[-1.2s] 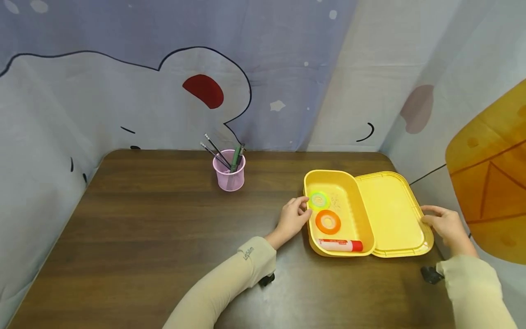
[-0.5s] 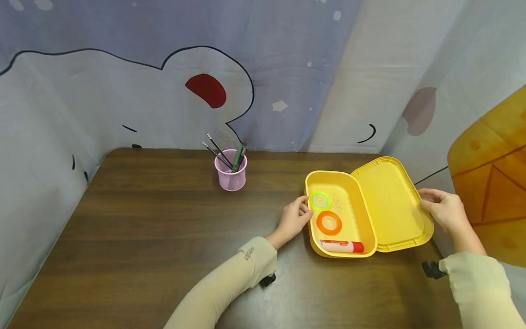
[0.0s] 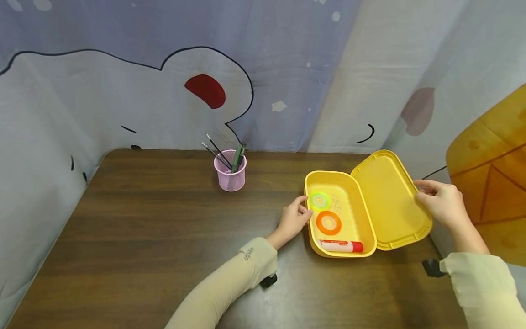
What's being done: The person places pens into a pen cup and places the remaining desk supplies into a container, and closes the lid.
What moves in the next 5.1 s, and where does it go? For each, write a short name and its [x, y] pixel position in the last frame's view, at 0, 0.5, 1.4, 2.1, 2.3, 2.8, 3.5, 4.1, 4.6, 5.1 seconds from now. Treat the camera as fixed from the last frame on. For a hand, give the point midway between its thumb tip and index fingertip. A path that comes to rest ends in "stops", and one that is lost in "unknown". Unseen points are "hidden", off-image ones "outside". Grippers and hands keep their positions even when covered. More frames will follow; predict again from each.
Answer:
yellow hinged container lid: [390, 200] [387, 199] [368, 198] [350, 197] [351, 202] [346, 211] [342, 214] stops
right hand: [411, 187] [401, 183] [363, 188] [333, 199] [326, 203] [313, 211] [306, 216] [317, 216] [351, 204] [360, 200]

